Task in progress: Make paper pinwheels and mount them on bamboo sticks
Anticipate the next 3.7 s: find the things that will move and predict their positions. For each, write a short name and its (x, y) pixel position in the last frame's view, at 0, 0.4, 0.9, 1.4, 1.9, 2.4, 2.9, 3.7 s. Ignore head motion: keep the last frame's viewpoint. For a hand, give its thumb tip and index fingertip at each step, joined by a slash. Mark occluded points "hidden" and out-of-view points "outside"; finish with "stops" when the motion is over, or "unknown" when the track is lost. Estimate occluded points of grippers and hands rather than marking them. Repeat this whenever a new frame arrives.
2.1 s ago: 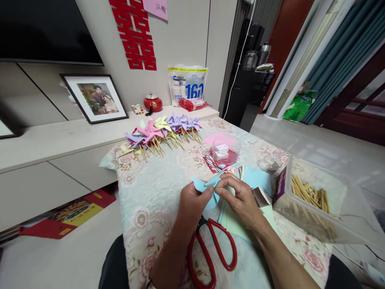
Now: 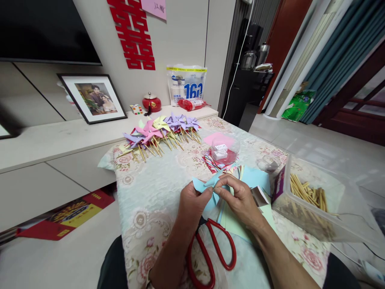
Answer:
right hand: (216, 187)/(217, 192) (216, 188)/(219, 195) (216, 187)/(219, 194) (215, 188)/(217, 189) (214, 188)/(216, 190) (215, 189)/(216, 189) (215, 187)/(218, 188) (223, 180)/(218, 179)

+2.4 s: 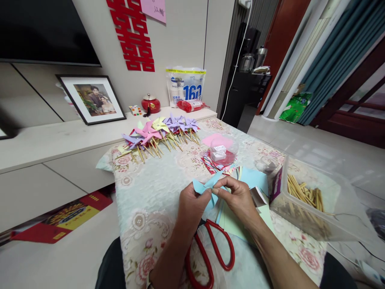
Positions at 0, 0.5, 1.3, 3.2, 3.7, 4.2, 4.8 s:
light blue paper pinwheel: (209, 189) (209, 190) (211, 187) hidden hidden hidden (250, 183)
bamboo stick: hidden hidden hidden hidden hidden (265, 153) (202, 181)
left hand: (213, 189)/(211, 186) (214, 189)/(211, 187) (216, 190)/(212, 186) (302, 191)/(303, 186) (303, 184)/(309, 183) (287, 158)/(264, 158) (216, 178)/(208, 179)
right hand: (213, 189)/(215, 190) (214, 188)/(216, 189) (221, 180)/(216, 180) unknown

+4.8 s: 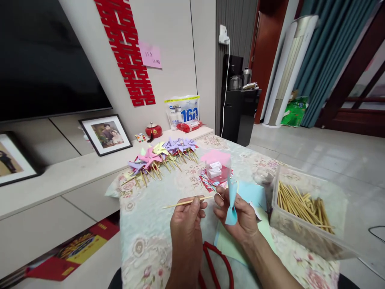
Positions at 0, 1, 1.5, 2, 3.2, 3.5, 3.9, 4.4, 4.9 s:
light blue paper pinwheel: (232, 201) (224, 211) (227, 210) (210, 220) (213, 216) (214, 216) (214, 216) (217, 220) (218, 218)
bamboo stick: (189, 202) (198, 195) (208, 203) (206, 205) (213, 205) (214, 205) (214, 205) (216, 207) (216, 208)
left hand: (200, 198)/(197, 199) (206, 208)/(212, 198) (208, 209)/(210, 205) (210, 211)/(208, 200) (212, 218)/(215, 207) (212, 218)/(215, 207) (211, 216)/(216, 209) (204, 219)/(215, 207) (202, 221)/(214, 210)
right hand: (231, 202)/(226, 195) (227, 204)/(223, 201) (231, 204)/(219, 195) (215, 222)/(213, 224) (224, 211)/(215, 211) (224, 211)/(215, 210) (224, 211)/(215, 212) (227, 212)/(216, 213) (227, 212)/(220, 205)

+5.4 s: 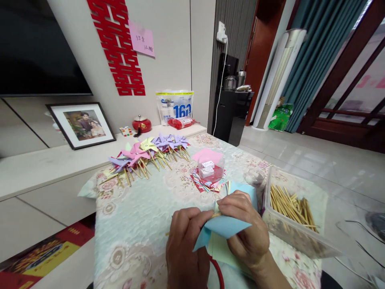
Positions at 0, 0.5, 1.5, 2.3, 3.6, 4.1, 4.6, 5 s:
light blue paper pinwheel: (219, 227) (219, 226) (194, 199) (191, 197) (203, 204) (204, 204) (203, 204) (210, 206)
bamboo stick: (212, 215) (211, 215) (193, 232) (196, 230) (202, 228) hidden hidden hidden
left hand: (199, 232)/(212, 215) (200, 229)/(213, 215) (201, 211)/(198, 206) (199, 209)/(195, 205) (208, 215)/(204, 215) (209, 214)/(204, 215) (207, 213)/(204, 216) (210, 215)/(208, 211)
right hand: (227, 219)/(219, 210) (226, 219)/(216, 217) (219, 197)/(215, 187) (206, 208)/(200, 196) (220, 200)/(208, 190) (218, 200)/(207, 193) (220, 200)/(211, 189) (212, 202)/(214, 204)

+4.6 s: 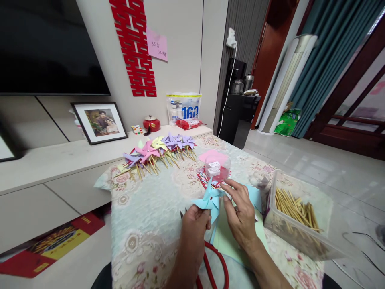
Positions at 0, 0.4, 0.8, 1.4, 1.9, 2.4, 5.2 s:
light blue paper pinwheel: (211, 199) (217, 202) (208, 195) (197, 190) (176, 186) (179, 182) (157, 142)
bamboo stick: hidden hidden (208, 226) (202, 219) (189, 208) (190, 204) (167, 154)
left hand: (214, 208)/(211, 211) (217, 210)/(215, 207) (214, 207)/(210, 202) (207, 202)/(201, 199) (189, 197)/(188, 199) (185, 198)/(185, 193) unknown
right hand: (227, 196)/(219, 186) (219, 198)/(221, 200) (216, 200)/(218, 184) (217, 201)/(220, 182) (194, 219)/(196, 228) (193, 212)/(197, 221) (170, 150)/(168, 152)

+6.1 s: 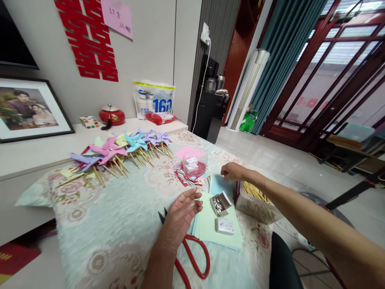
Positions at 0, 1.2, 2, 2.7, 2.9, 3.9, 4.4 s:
right hand: (222, 177)/(222, 176) (222, 184)/(219, 176) (221, 185)/(218, 179) (217, 177)/(216, 176) (219, 180)/(216, 177) (224, 192)/(222, 183) (224, 195)/(225, 190)

